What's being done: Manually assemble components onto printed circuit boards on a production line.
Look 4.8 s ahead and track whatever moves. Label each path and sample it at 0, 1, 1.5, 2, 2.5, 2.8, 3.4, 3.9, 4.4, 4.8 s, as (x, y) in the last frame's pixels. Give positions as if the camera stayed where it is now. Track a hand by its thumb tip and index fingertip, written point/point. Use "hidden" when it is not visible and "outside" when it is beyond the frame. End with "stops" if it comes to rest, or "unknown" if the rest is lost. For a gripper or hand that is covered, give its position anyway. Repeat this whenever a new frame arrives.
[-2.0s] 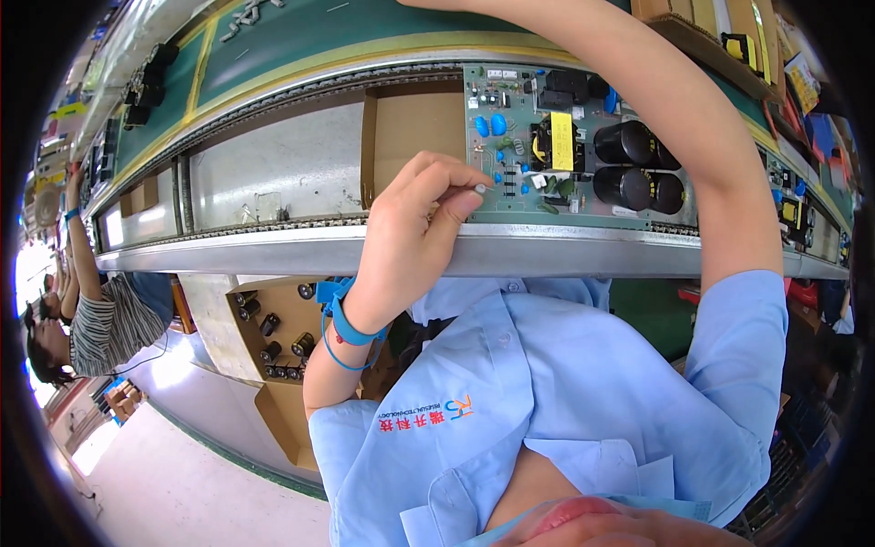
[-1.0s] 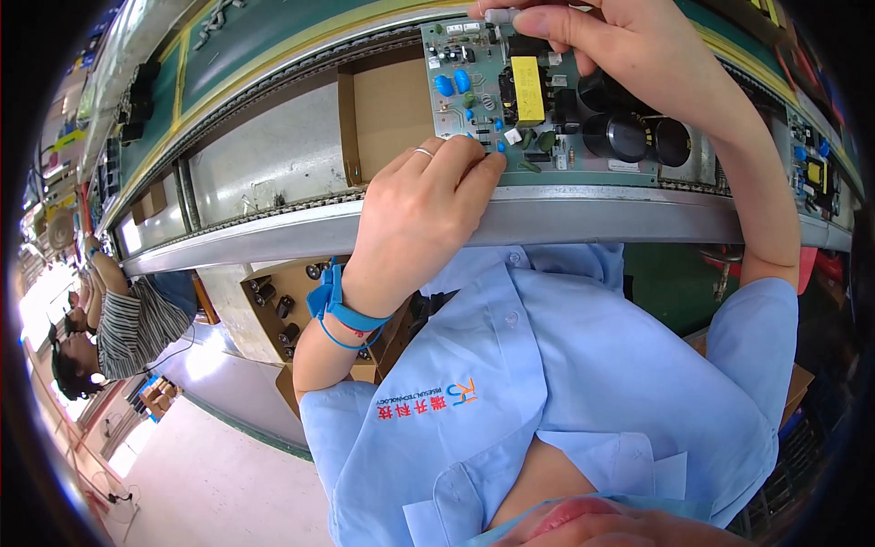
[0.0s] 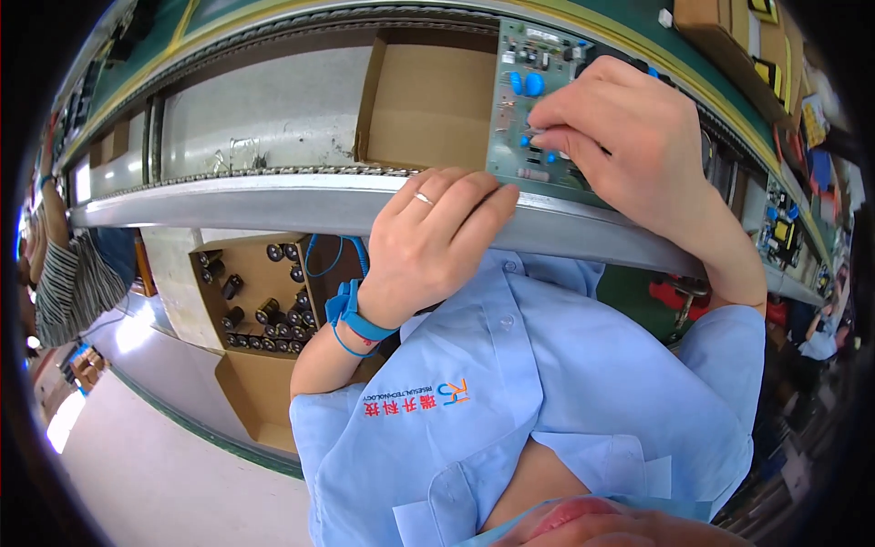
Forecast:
green circuit board with four large capacitors: (596, 123) (596, 123) (596, 123) (596, 123) (596, 123) (596, 123) (665, 148) (734, 186) (748, 198) (764, 202)
gray cylindrical resistor: (535, 133) (518, 136) hidden hidden hidden (511, 134) hidden hidden hidden hidden
right hand: (554, 129)/(547, 115) (544, 160)/(535, 146) (544, 162)/(540, 153) (536, 149)/(523, 142) (533, 153)/(513, 142) (538, 237)/(497, 214) (561, 214)/(551, 190) (660, 209)/(653, 191) (686, 221)/(685, 211) (730, 219)/(728, 211)

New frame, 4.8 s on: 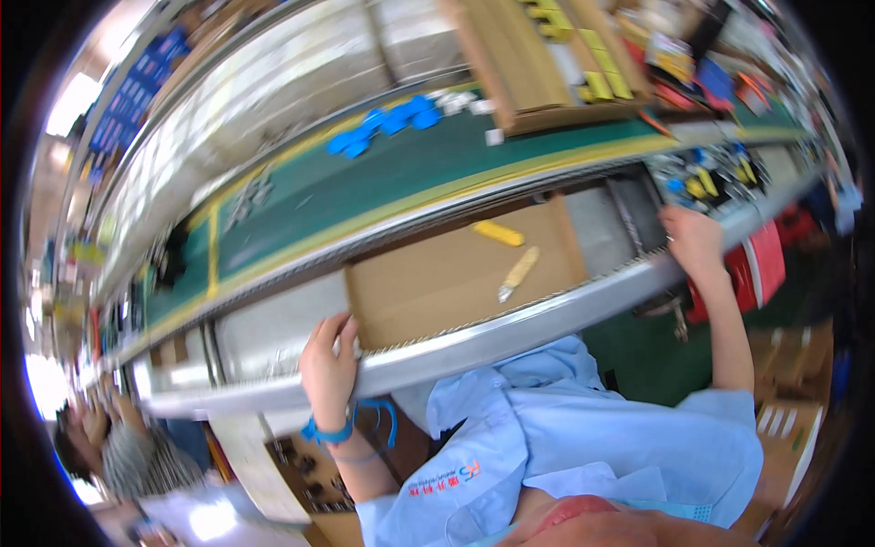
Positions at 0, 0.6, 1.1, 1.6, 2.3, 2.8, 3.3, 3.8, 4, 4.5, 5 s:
green circuit board: hidden hidden hidden hidden hidden hidden hidden (127, 410) (127, 410) (212, 341) (244, 334)
left hand: (352, 322)/(348, 315) (370, 309)/(366, 303) (387, 269)/(381, 257) (425, 239)/(425, 232) (421, 237)/(422, 231) (421, 238)/(421, 231) (417, 237)/(420, 229) (387, 241)/(390, 230) (291, 288)/(284, 273) (175, 374)/(169, 383) (210, 370)/(195, 370)
right hand: (674, 225)/(669, 219) (723, 152)/(723, 147) (568, 99)/(554, 89) (467, 156)/(438, 150) (476, 155)/(442, 153) (479, 155)/(443, 153) (477, 155)/(443, 155) (474, 157)/(445, 158) (474, 158)/(447, 157) (427, 160)/(398, 150) (424, 160)/(398, 152)

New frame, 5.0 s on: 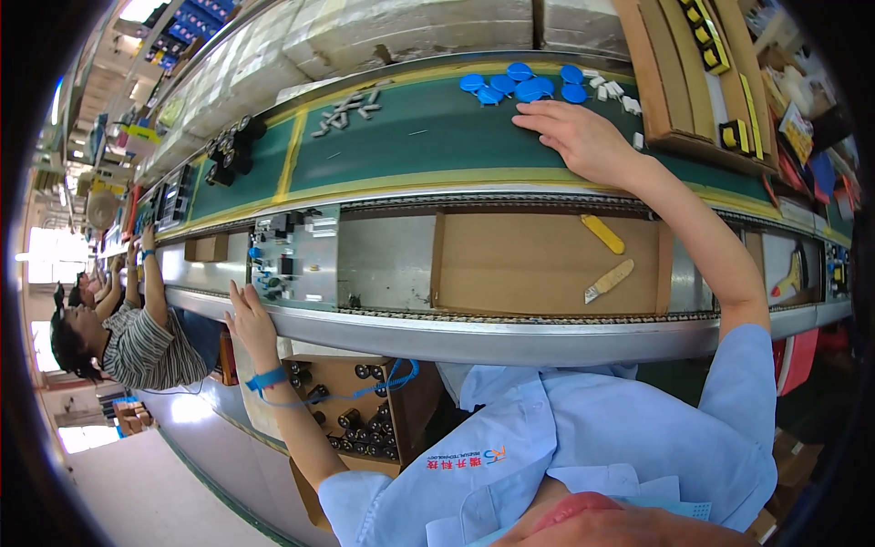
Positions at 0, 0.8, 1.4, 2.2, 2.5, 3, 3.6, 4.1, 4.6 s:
green circuit board: (295, 256) (510, 258) stops
blue disc varistor: hidden hidden (490, 91) (528, 212) (533, 203) (536, 210) stops
small white connector: hidden (586, 113) (581, 108) hidden hidden (577, 158) (506, 280) (514, 273) (511, 272)
left hand: (247, 285)/(230, 280) (431, 154)/(417, 142) (497, 94)/(489, 81) (526, 211)/(498, 220) (529, 210)/(506, 222) (462, 162)/(440, 177) (412, 150)/(403, 162) (416, 160)/(406, 166) (413, 165)/(411, 173)
right hand: (549, 133)/(524, 115) (610, 130)/(586, 116) (609, 126)/(585, 103) (597, 130)/(596, 122) (597, 130)/(600, 125) (581, 175)/(572, 164) (497, 285)/(486, 283) (506, 287)/(491, 288) (500, 282)/(489, 285)

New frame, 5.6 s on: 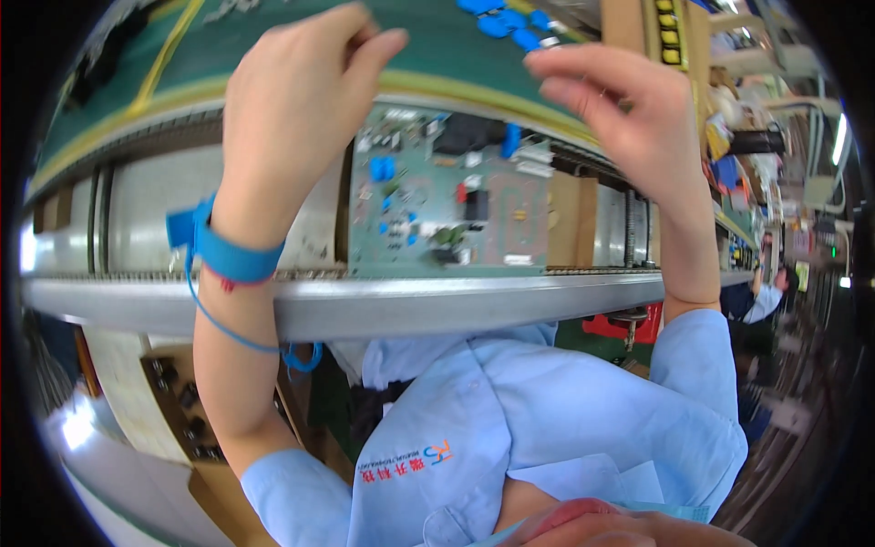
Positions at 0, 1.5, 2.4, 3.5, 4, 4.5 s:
gray cylindrical resistor: hidden (324, 10) hidden (374, 243) hidden hidden
gray cylindrical resistor: hidden hidden hidden (527, 92) (560, 131) (548, 136)
left hand: (402, 37)/(363, 45) (318, 10)/outside (348, 10)/(353, 3) (356, 252)/(368, 231) (374, 270)/(399, 243) (372, 284)/(398, 254)
right hand: (561, 89)/(547, 65) (380, 5)/(374, 3) outside (531, 102)/(514, 78) (563, 139)/(550, 120) (553, 140)/(535, 123)

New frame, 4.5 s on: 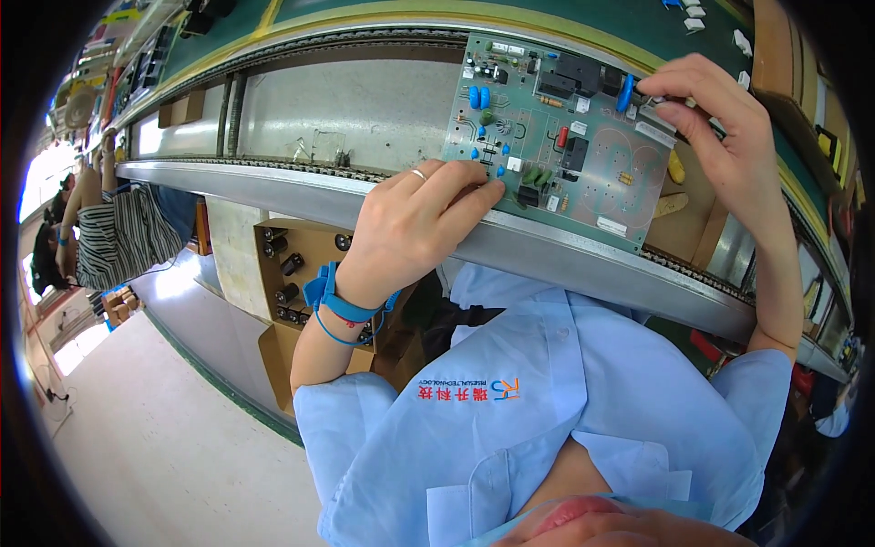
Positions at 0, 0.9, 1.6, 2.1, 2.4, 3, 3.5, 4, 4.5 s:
gray cylindrical resistor: (656, 98) hidden hidden hidden (463, 147) stops
yellow and black transformer: hidden hidden hidden hidden hidden hidden (655, 95) (581, 115) (553, 128)
left hand: (460, 208)/(489, 186) (474, 223)/(478, 205) (475, 220)/(480, 203) (464, 215)/(477, 200) (453, 211)/(460, 206) (449, 206)/(454, 200) (457, 211)/(470, 196) (475, 223)/(480, 204) (474, 218)/(482, 198)
right hand: (668, 106)/(646, 82) (514, 121)/(482, 122) (499, 153)/(490, 151) (501, 159)/(504, 153) unknown

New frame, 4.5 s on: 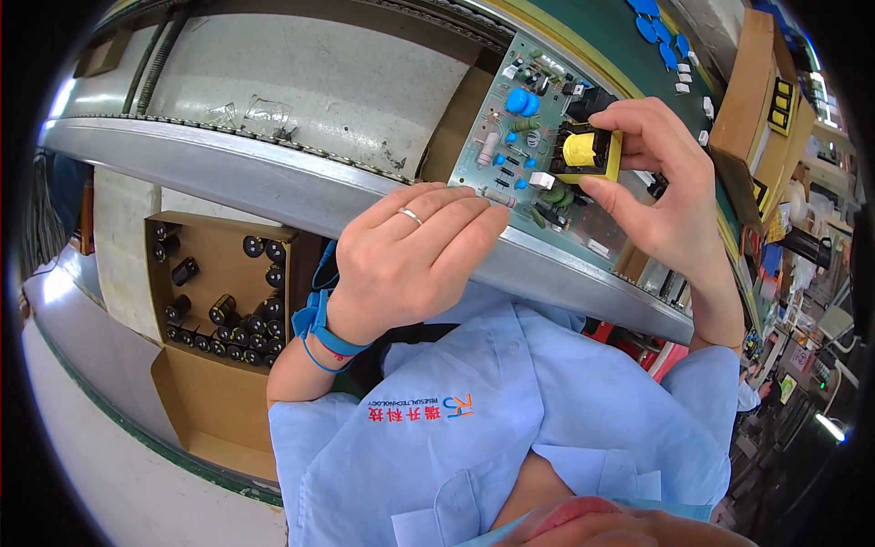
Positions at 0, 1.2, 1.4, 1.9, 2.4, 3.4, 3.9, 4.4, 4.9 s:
black cylindrical capacitor: hidden hidden hidden hidden hidden hidden hidden (578, 313) (669, 193)
bunch of black and yellow capacitors: hidden hidden hidden hidden hidden (233, 299) (223, 305) (540, 382) (547, 360)
left hand: (472, 229)/(491, 208) (225, 285)/(208, 296) (249, 281)/(223, 285) (254, 292)/(231, 281) (261, 303)/(235, 281) (257, 292)/(230, 283) (233, 297)/(207, 290) (532, 433)/(525, 299) (558, 361)/(545, 288)
right hand: (592, 180)/(598, 123) (650, 175)/(649, 121) (648, 193)/(650, 146) (648, 202)/(659, 162) (649, 206)/(661, 167) (643, 205)/(650, 164) (663, 216)/(673, 179) (606, 316)/(623, 292) (666, 216)/(669, 190)

